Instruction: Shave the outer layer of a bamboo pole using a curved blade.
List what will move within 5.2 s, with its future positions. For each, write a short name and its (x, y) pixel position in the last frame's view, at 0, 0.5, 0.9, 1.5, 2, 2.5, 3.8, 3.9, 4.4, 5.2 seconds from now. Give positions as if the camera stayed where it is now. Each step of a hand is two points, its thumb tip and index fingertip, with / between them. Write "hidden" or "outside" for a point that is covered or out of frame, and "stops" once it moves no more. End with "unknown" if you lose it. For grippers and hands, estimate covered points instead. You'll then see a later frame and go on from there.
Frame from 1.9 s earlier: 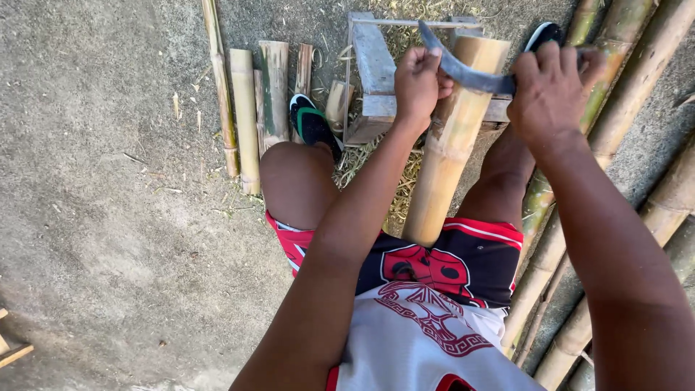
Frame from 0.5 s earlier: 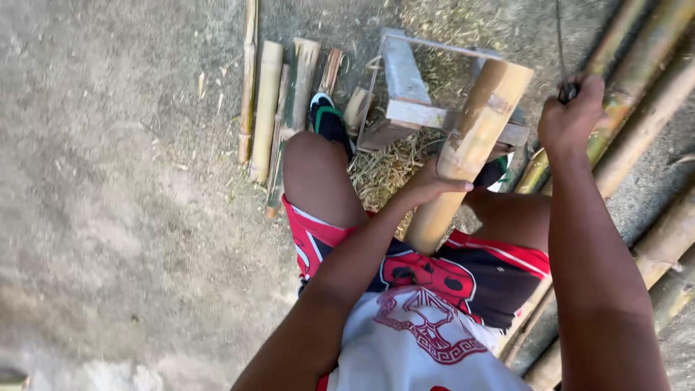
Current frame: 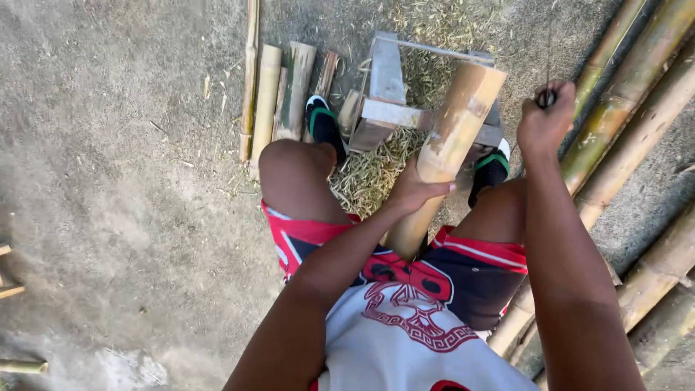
curved blade with black handle: (547, 74) (552, 95) (553, 77) (468, 50) (477, 64) (444, 165) (455, 128) (445, 150) (471, 71) (448, 143)
left hand: (452, 185)/(431, 158) (458, 186)/(431, 165) (449, 182)/(413, 157) (437, 49)/(427, 29) (450, 54)/(440, 55) (426, 155)/(416, 156) (425, 118)/(416, 119) (416, 144)/(409, 145) (440, 65)/(433, 62) (422, 135)/(414, 131)
right hand: (530, 100)/(544, 88) (539, 130)/(547, 124) (550, 120)/(558, 114) (486, 69)/(505, 82) (486, 78)/(505, 92) (458, 179)/(469, 186) (467, 138)/(483, 146) (458, 163)/(471, 163) (484, 83)/(497, 100) (458, 155)/(476, 158)

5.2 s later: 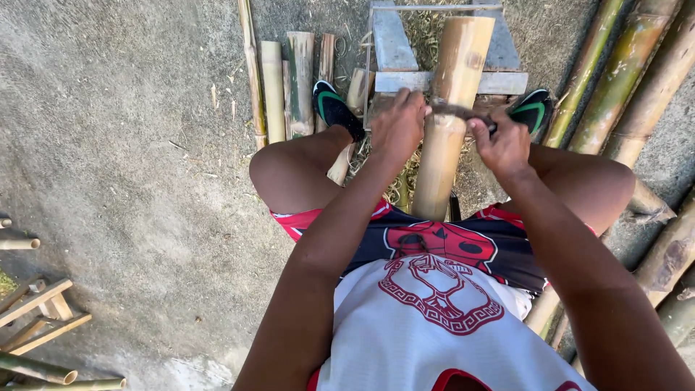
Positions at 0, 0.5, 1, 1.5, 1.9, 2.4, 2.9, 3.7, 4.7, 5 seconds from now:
curved blade with black handle: (455, 111) (444, 154) (449, 80) (458, 37) (452, 54) (458, 12) (463, 5) (455, 39) (476, 23) (473, 27)
left hand: (427, 108)/(418, 105) (416, 154)/(413, 154) (427, 57)/(418, 54) (428, 9)/(434, 24) (427, 20)/(430, 36) outside/(431, 1) outside (427, 18)/(433, 34) (451, 10)/(439, 15) (450, 18)/(438, 24)
right hand: (467, 121)/(486, 121) (462, 163)/(475, 164) (495, 86)/(494, 77) (510, 47)/(509, 37) (506, 60)/(501, 55) (507, 28)/(504, 21) (514, 29)/(507, 18) (513, 43)/(512, 38) (492, 32)/(507, 49) (488, 38)/(507, 51)

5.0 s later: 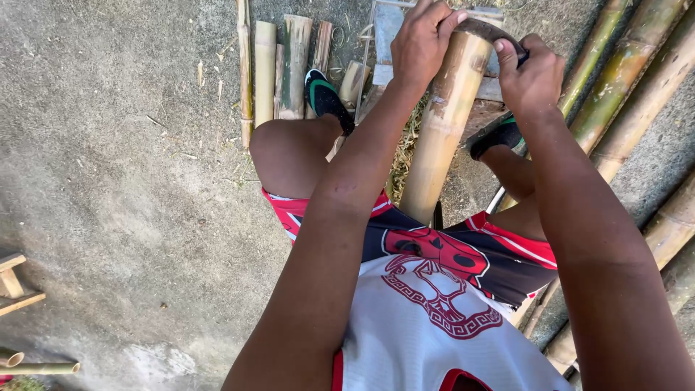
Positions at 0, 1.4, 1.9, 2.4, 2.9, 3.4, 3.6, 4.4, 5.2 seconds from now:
curved blade with black handle: (484, 30) (482, 24) (449, 135) (474, 52) (472, 57) (443, 168) (453, 124) (467, 76) (479, 26)
left hand: (463, 18)/(449, 23) (458, 13)/(445, 14) (431, 132)/(419, 134) (454, 41)/(443, 43) (449, 43)/(437, 51) (422, 152)/(413, 155) (433, 114)/(427, 115) (448, 64)/(433, 71) (456, 16)/(447, 18)
right hand: (498, 44)/(514, 60) (495, 39)/(513, 58) (463, 149)/(472, 158) (493, 65)/(502, 89) (487, 67)/(503, 85) (457, 167)/(469, 170) (469, 133)/(479, 145) (480, 87)/(499, 101) (495, 41)/(509, 62)

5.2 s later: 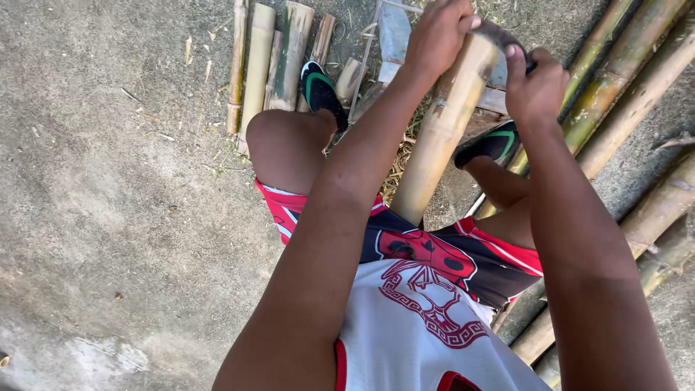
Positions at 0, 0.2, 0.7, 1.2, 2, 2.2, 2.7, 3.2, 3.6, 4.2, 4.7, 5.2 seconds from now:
short shaved bamboo pole: (443, 126) (443, 126) (443, 126) (443, 126) (443, 126) (443, 126) (443, 126) (443, 126) (443, 126) (452, 122) (459, 116) (451, 127)
curved blade with black handle: (496, 34) (496, 33) (473, 128) (460, 152) (477, 48) (491, 16) (479, 33) (478, 27) (473, 47) outside outside (503, 20)
left hand: (475, 21)/(464, 22) (473, 21)/(463, 22) (458, 114)/(448, 115) (439, 140)/(428, 136) (448, 8)/(447, 30) outside outside/(453, 13) outside/(453, 17) (446, 8)/(451, 31) (457, 140)/(440, 120) (480, 142)/(432, 118) (463, 39)/(448, 5)
right hand: (511, 50)/(519, 72) (510, 49)/(524, 65) (486, 143)/(495, 156) (470, 179)/(488, 180) (531, 53)/(531, 57) (546, 24)/(541, 8) (534, 42)/(527, 41) (534, 31)/(536, 31) (530, 53)/(530, 52) (590, 25)/(584, 4) (585, 31)/(590, 6) (530, 49)/(532, 58)

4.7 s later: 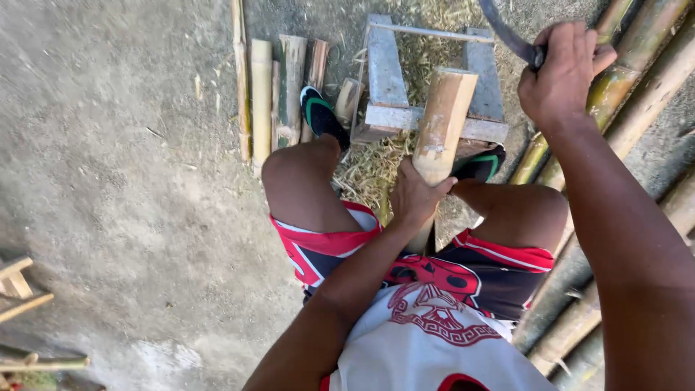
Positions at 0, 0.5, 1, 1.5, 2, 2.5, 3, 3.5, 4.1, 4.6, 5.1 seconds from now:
curved blade with black handle: (507, 36) (456, 80) (451, 78) (439, 149) (441, 131) (444, 81) (425, 205) (448, 78) (433, 168) (447, 105) (429, 173)
left hand: (455, 185)/(410, 162) (411, 116)/(396, 85) (423, 74)/(417, 65) (415, 146)/(402, 148) (415, 131)/(406, 132) (419, 83)/(406, 88) (403, 200)/(396, 202) (424, 72)/(414, 70) (410, 166)/(405, 163) (418, 104)/(410, 100) (405, 170)/(396, 169)
right hand: (543, 76)/(542, 55) (484, 106)/(490, 111) (463, 87)/(484, 94) (454, 156)/(476, 150) (457, 142)/(471, 144) (460, 96)/(477, 110) (446, 200)/(464, 193) (465, 87)/(484, 91) (447, 177)/(458, 179) (464, 115)/(472, 130) (443, 181)/(457, 179)

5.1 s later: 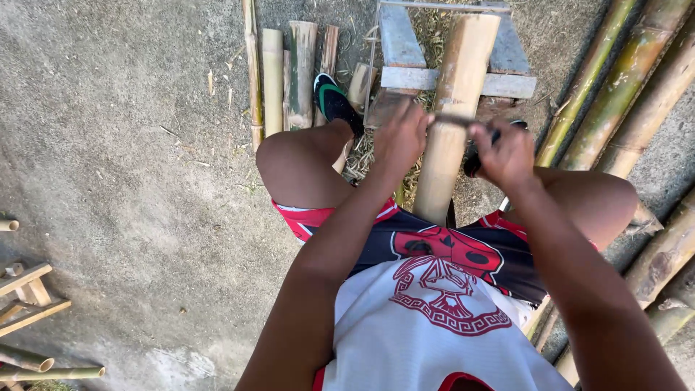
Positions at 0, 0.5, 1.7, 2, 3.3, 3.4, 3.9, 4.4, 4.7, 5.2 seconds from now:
curved blade with black handle: (456, 121) (473, 45) (458, 70) (462, 9) (460, 33) (459, 50) outside outside outside (476, 8)
left hand: (431, 116)/(420, 118) (446, 43)/(439, 34) (438, 47)/(435, 51) outside/(441, 5) (433, 9)/(437, 29) (428, 31)/(431, 49) (443, 66)/(423, 82) (475, 155)/(430, 134) (475, 158)/(435, 134) (443, 20)/outside
right hand: (472, 128)/(486, 131) (491, 56)/(501, 78) (516, 84)/(511, 77) (520, 26)/(515, 24) (526, 34)/(515, 32) (514, 52)/(507, 46) (544, 13)/outside outside outside/(525, 15) (497, 16)/(505, 44)

